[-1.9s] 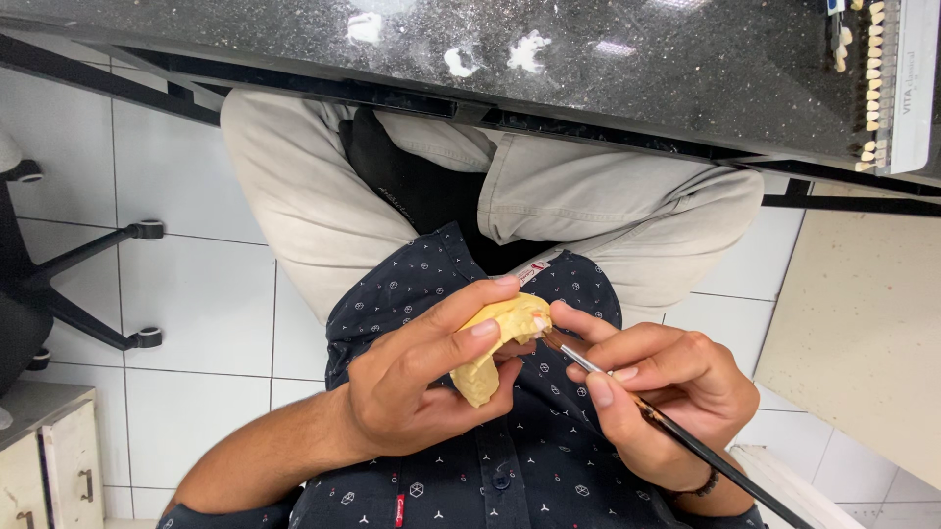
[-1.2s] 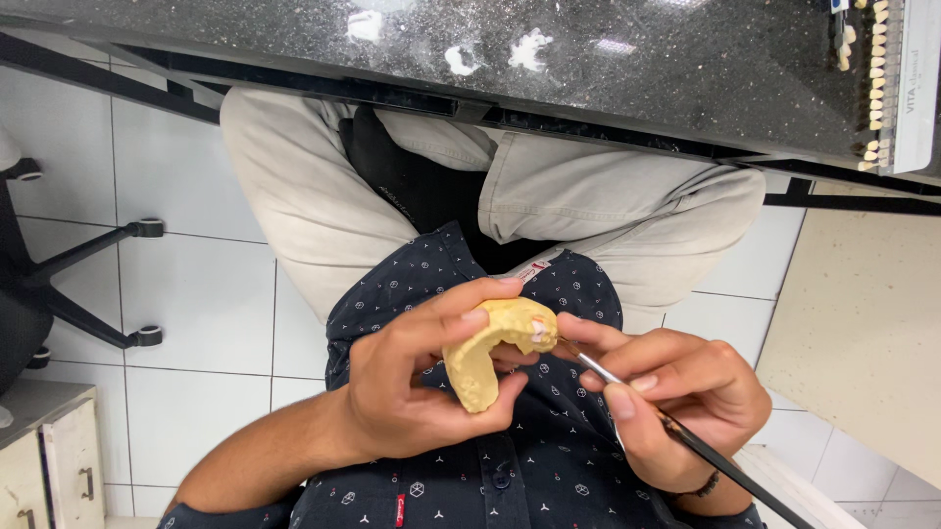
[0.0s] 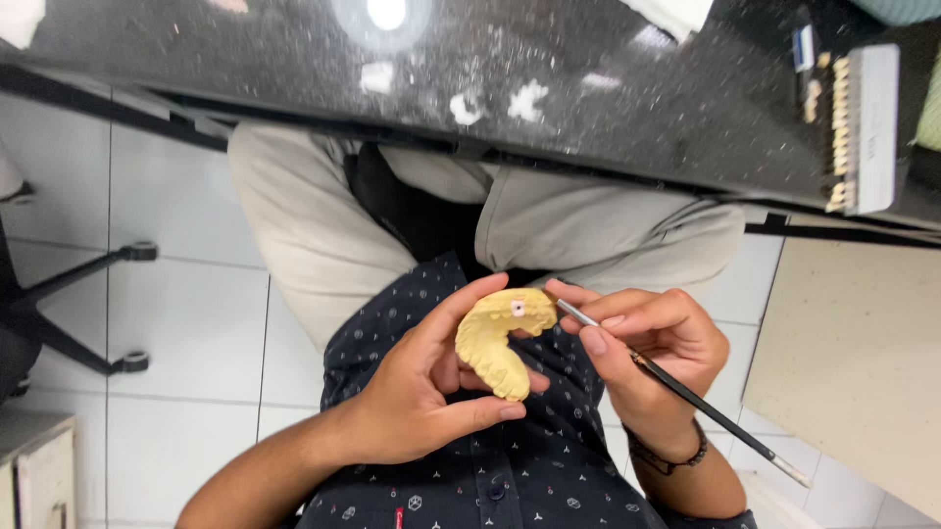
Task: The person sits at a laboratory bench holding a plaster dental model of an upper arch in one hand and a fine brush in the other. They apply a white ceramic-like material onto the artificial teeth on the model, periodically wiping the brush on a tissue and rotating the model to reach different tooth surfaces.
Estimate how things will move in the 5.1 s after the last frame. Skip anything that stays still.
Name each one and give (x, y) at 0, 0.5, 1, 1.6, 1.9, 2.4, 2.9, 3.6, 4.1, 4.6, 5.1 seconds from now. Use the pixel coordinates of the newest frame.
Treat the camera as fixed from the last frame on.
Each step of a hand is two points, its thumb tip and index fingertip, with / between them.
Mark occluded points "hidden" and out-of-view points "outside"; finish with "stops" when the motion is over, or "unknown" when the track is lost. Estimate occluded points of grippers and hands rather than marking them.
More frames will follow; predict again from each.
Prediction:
yellow plaster dental model: (493, 334) (448, 278) (433, 269) (455, 272) (471, 300) (496, 350) (495, 355) (492, 357) (492, 364) stops
fine black-handled brush: (676, 388) outside (750, 96) (806, 140) (708, 291) (680, 420) (671, 429) (662, 432) (636, 444) stops
left hand: (507, 410)/(503, 279) (477, 344)/(459, 229) (469, 341)/(450, 221) (473, 311)/(474, 256) (494, 348)/(486, 279) (535, 401)/(486, 302) (531, 403)/(481, 309) (527, 404)/(476, 312) (526, 412)/(478, 319) stops
right hand: (605, 314)/(626, 319) outside (699, 48)/(708, 43) (753, 99)/(750, 98) (628, 247)/(642, 242) (586, 362)/(614, 359) (571, 367)/(598, 355) (569, 371)/(592, 359) (550, 394)/(587, 376) (547, 395)/(587, 376) (557, 391)/(590, 376)

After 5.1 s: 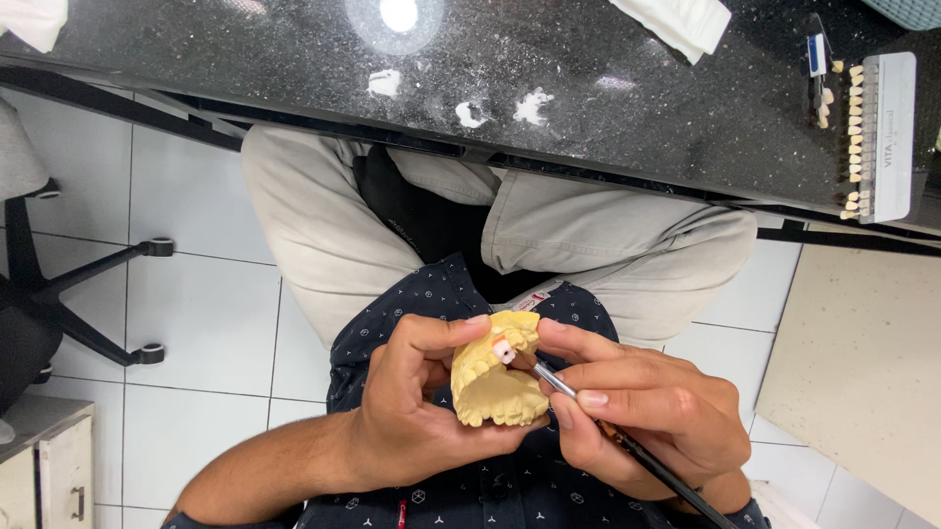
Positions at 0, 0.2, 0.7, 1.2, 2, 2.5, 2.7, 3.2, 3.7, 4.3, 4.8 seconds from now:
left hand: (527, 423)/(481, 324) (527, 424)/(482, 323) (526, 422)/(482, 322) (526, 425)/(481, 325) (530, 411)/(483, 323) (531, 428)/(490, 322) (531, 429)/(490, 321) (532, 433)/(489, 323) (530, 459)/(497, 327) stops

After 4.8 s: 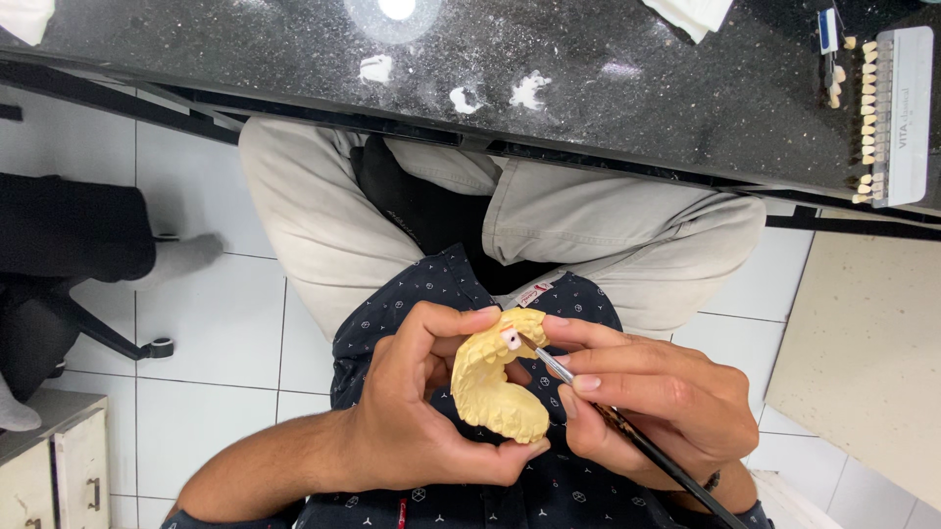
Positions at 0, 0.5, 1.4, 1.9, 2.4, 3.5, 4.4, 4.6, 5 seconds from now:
yellow plaster dental model: (487, 376) (494, 371) (494, 369) (500, 358) (467, 328) (440, 287) (438, 292) (447, 293) (455, 307)
fine black-handled brush: (641, 441) (626, 452) (623, 454) (673, 457) (768, 237) outside outside (720, 40) (721, 6)
left hand: (534, 447)/(496, 315) (529, 434)/(495, 316) (525, 422)/(493, 319) (512, 377)/(503, 329) (497, 360)/(458, 285) (474, 327)/(430, 245) (477, 337)/(427, 248) (484, 327)/(427, 251) (482, 308)/(441, 278)
right hand: (567, 384)/(590, 371) (562, 402)/(592, 385) (564, 405)/(596, 392) (606, 407)/(628, 395) (660, 163)/(683, 151) outside outside (602, 6)/outside outside

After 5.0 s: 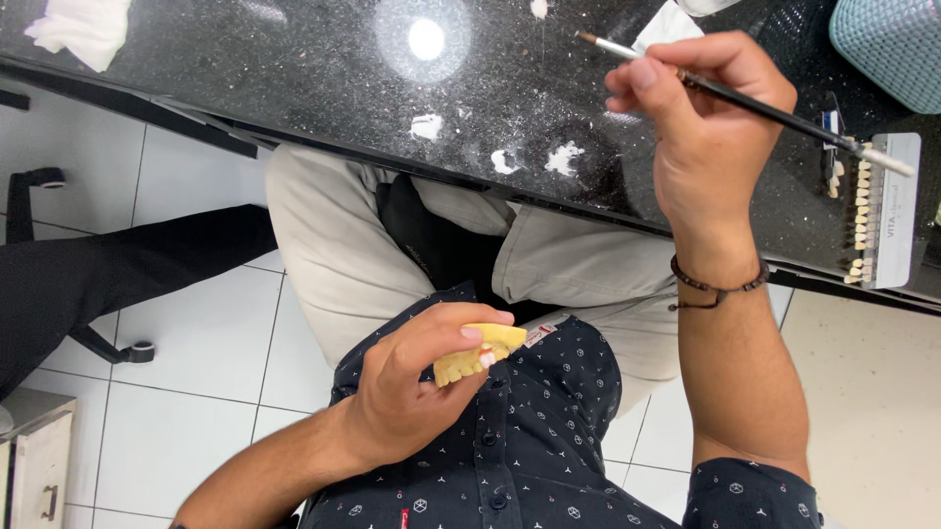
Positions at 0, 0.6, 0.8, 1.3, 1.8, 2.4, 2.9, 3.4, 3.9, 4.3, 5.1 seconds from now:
yellow plaster dental model: (475, 351) (454, 336) (454, 335) (454, 335) (453, 334) (451, 333) (449, 334) (450, 333) (443, 332) stops
fine black-handled brush: (740, 100) (564, 2) (566, 6) (556, 3) (562, 7) (565, 7) (680, 43) (729, 56) (777, 69) (815, 78) outside
left hand: (497, 351)/(469, 325) (485, 349)/(443, 304) (484, 350)/(445, 303) (483, 353)/(443, 301) (483, 353)/(441, 297) (482, 353)/(442, 296) (481, 354)/(441, 297) (480, 356)/(443, 297) (475, 354)/(433, 295) (478, 359)/(437, 296) (475, 358)/(430, 297)
right hand: (640, 59)/(654, 53) outside outside outside outside outside/(587, 9) (589, 21)/(588, 18) unknown

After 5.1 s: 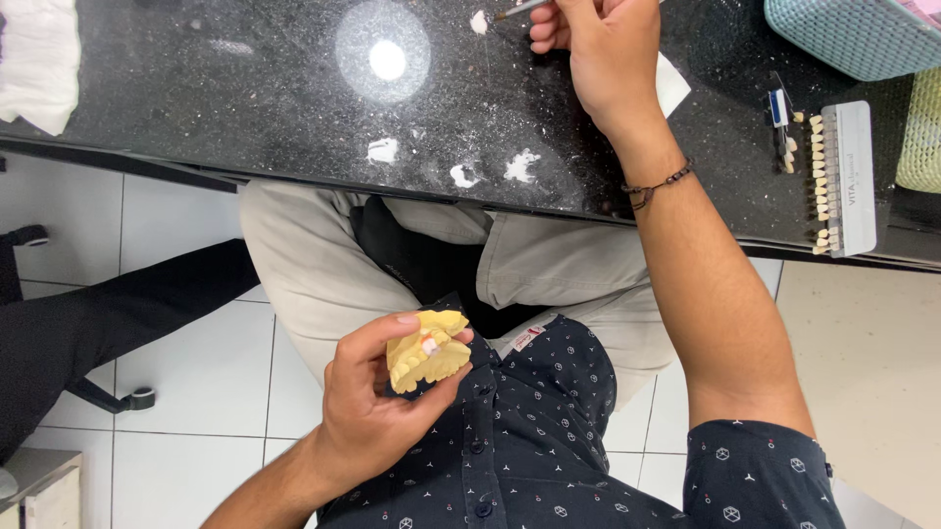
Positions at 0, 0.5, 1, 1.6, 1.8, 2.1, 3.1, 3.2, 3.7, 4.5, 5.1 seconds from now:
yellow plaster dental model: (426, 350) (428, 347) (427, 346) (434, 348) (439, 347) (442, 347) (439, 347) (441, 350) (483, 403) (510, 419) (511, 422)
fine black-handled brush: (532, 6) (526, 14) (529, 9) (666, 122) (684, 102) (683, 83) (680, 24) (691, 145) (665, 467) (656, 499) (658, 500)
left hand: (463, 368)/(409, 314) (464, 366)/(413, 311) (466, 370)/(412, 313) (474, 370)/(409, 308) (476, 368)/(414, 310) (479, 371)/(421, 312) (477, 371)/(417, 310) (482, 372)/(420, 314) (517, 473)/(491, 348) (532, 418)/(513, 409) (527, 423)/(514, 413)
right hand: outside/(547, 5) outside/(541, 11) outside/(549, 4) (572, 103)/(588, 111) (583, 60)/(594, 71) outside (576, 19)/(580, 30) (600, 139)/(602, 145) (588, 419)/(615, 410) (583, 442)/(601, 443) (584, 445)/(600, 444)

